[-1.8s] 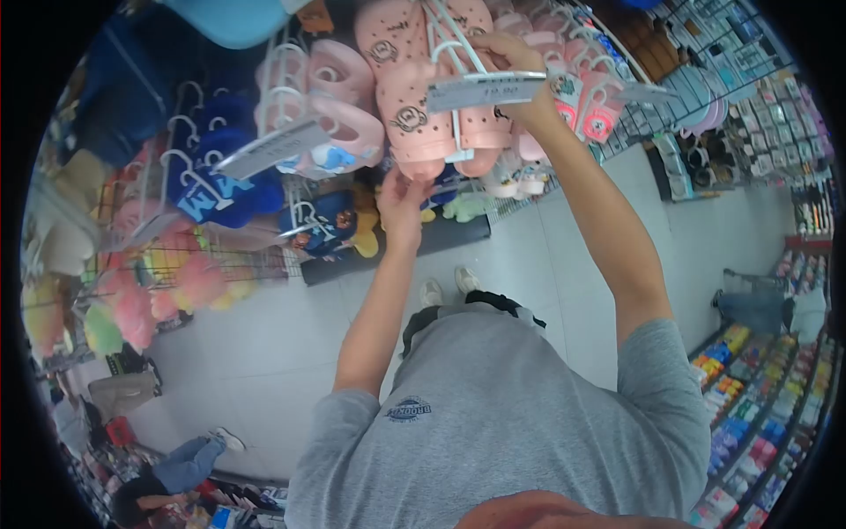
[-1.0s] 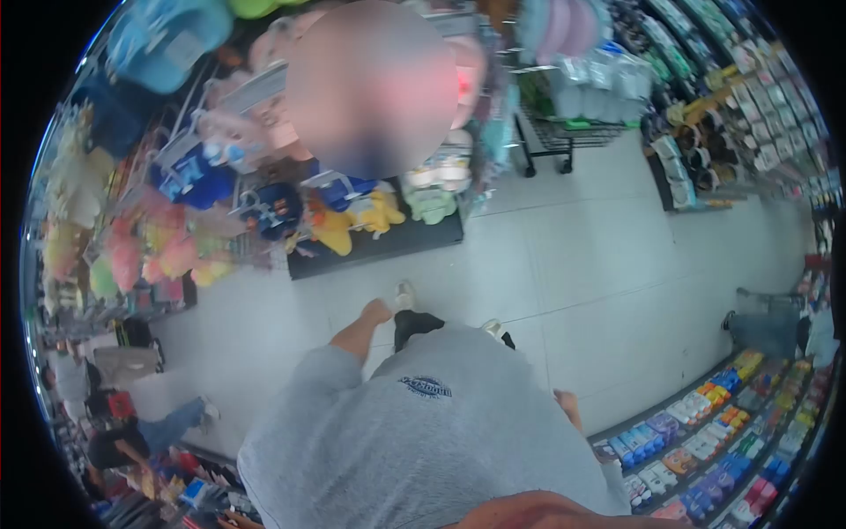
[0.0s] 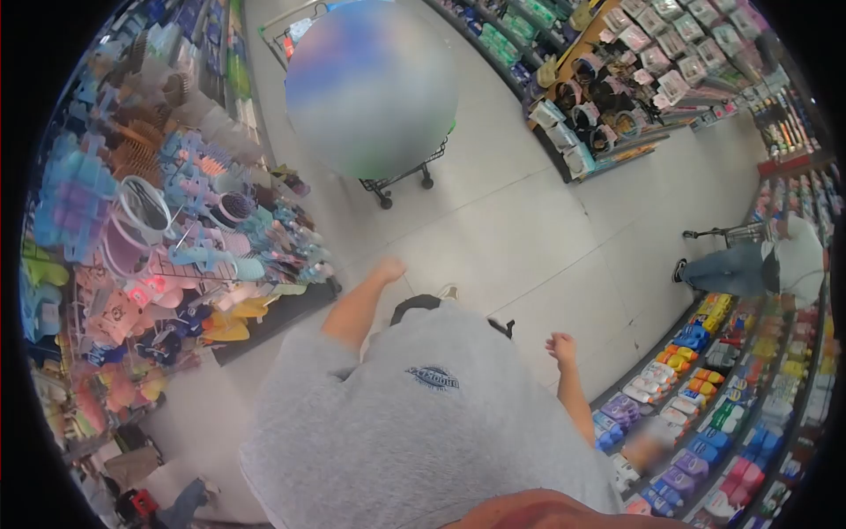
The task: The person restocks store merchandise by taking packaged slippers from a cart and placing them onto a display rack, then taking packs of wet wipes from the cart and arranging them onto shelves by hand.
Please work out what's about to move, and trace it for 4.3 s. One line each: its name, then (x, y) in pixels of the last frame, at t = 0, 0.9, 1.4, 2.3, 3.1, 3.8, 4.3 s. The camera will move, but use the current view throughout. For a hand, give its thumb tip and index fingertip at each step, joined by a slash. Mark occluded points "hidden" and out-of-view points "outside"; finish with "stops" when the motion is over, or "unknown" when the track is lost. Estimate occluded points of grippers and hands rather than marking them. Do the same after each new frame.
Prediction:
grey-blue slippers in clear plastic bag with white label: (412, 96) (412, 96) (412, 95) (429, 87) (476, 23) outside outside
left hand: (405, 267)/(399, 271) (405, 164)/(387, 163) (407, 131)/(391, 137) (392, 139)/(386, 140) (427, 112)/(429, 116) outside outside
right hand: (553, 333)/(550, 334) (504, 139)/(504, 135) (445, 109)/(443, 100) (462, 93)/(462, 86) (503, 33)/(497, 28) outside outside

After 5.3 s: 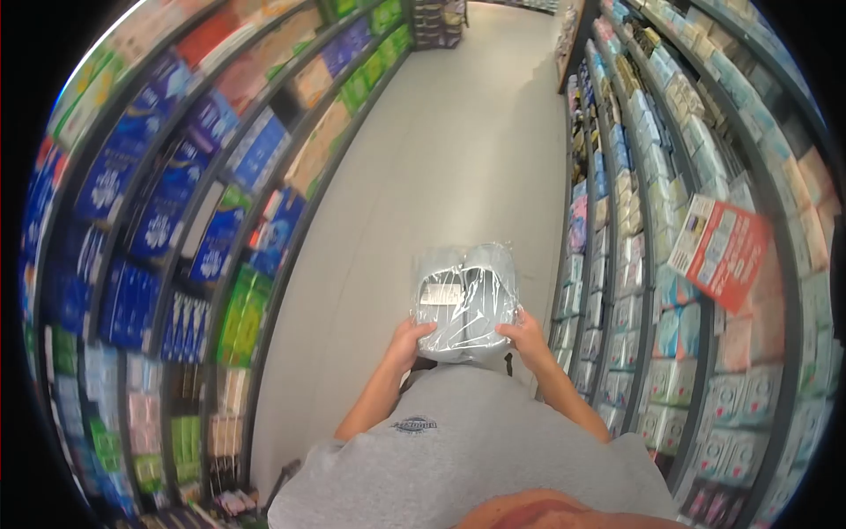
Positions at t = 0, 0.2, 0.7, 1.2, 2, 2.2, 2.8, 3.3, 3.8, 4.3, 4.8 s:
grey-blue slippers in clear plastic bag with white label: (464, 302) (502, 191) (515, 85) (485, 30) outside outside outside outside outside outside outside
left hand: (433, 323)/(437, 313) (470, 204)/(471, 201) (495, 84)/(495, 89) (471, 33)/(471, 37) outside outside outside outside outside outside outside
right hand: (499, 327)/(501, 308) (531, 221)/(533, 212) (534, 95)/(534, 96) (500, 30)/(501, 34) outside outside outside outside outside outside outside

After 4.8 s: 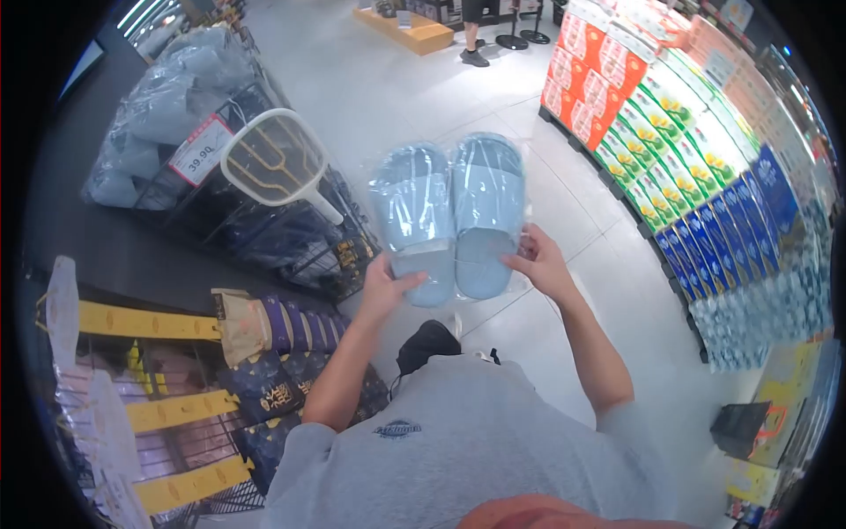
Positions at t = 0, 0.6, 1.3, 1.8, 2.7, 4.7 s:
grey-blue slippers in clear plastic bag with white label: (449, 218) (332, 29) (237, 17) (222, 61) (214, 74) hidden
left hand: (422, 276)/(414, 251) (340, 56)/(310, 50) (232, 24)/(215, 27) (244, 68)/(227, 78) (231, 85)/(204, 93) outside
right hand: (508, 256)/(514, 235) (382, 19)/(380, 17) outside (237, 49)/(221, 53) (241, 62)/(228, 63) (342, 463)/(341, 461)

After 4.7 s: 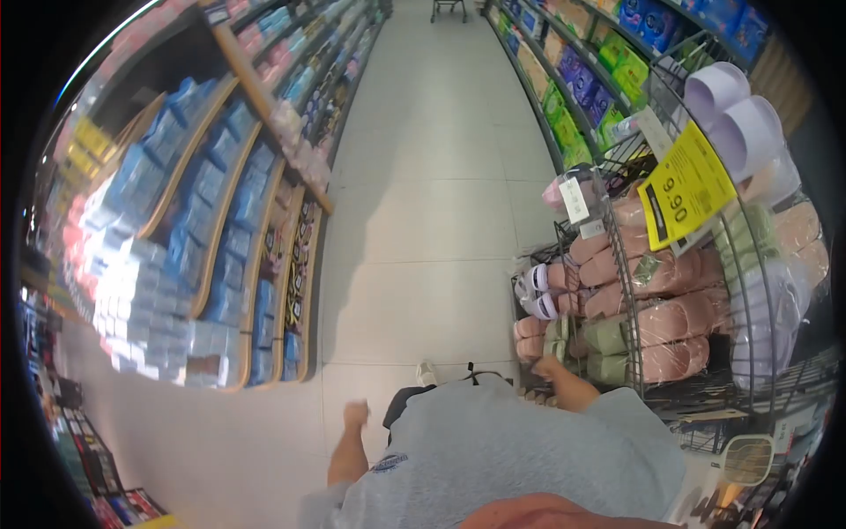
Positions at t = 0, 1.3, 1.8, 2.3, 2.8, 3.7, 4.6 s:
left hand: (369, 405)/(366, 410) (386, 89)/(382, 95) (408, 46)/(406, 51) (380, 47)/(380, 48) outside outside/(392, 0) outside
right hand: (531, 366)/(531, 364) (472, 107)/(473, 113) (474, 84)/(476, 86) (453, 14)/(454, 16) (467, 22)/(468, 24) outside outside

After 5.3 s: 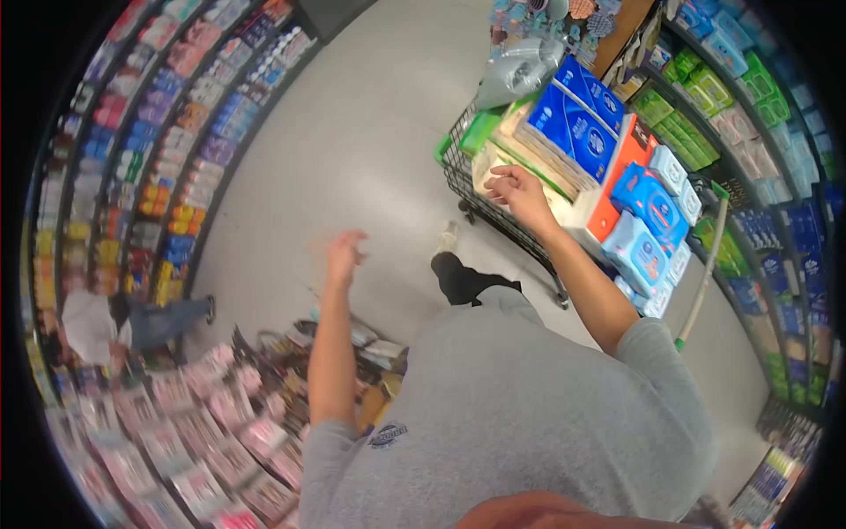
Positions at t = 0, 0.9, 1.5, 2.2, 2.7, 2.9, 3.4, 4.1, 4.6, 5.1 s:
grey-blue slippers in clear plastic bag: (520, 71) (525, 70) (523, 82) (562, 135) (549, 393) (590, 430) (658, 516) (717, 509) (735, 509) (757, 490)
left hand: (358, 237)/(364, 239) (477, 55)/(488, 46) (505, 67)/(518, 66) (508, 91)/(534, 100) (543, 342)/(558, 345) (592, 385)/(599, 385) (668, 487)/(668, 486) (721, 493)/(722, 490) (740, 497)/(739, 495) (761, 480)/(761, 477)
right hand: (494, 182)/(492, 177) (480, 94)/(498, 107) (483, 97)/(492, 106) (484, 175)/(504, 181) (492, 411)/(509, 410) (543, 447)/(551, 444) (621, 522)/(622, 521) (697, 522)/(697, 519) (719, 516)/(718, 515) (746, 499)/(745, 498)

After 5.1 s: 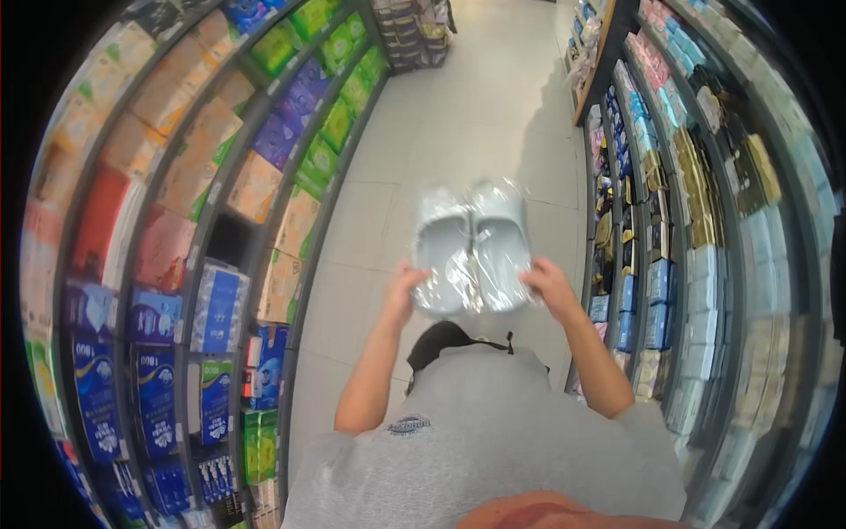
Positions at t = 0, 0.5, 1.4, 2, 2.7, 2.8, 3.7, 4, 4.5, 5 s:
grey-blue slippers in clear plastic bag: (471, 249) (473, 89) outside outside outside outside outside outside outside outside
left hand: (426, 275)/(426, 256) (444, 94)/(447, 94) outside outside outside outside outside outside outside outside
right hand: (523, 278)/(523, 274) (507, 99)/(506, 102) outside outside outside outside outside outside outside outside

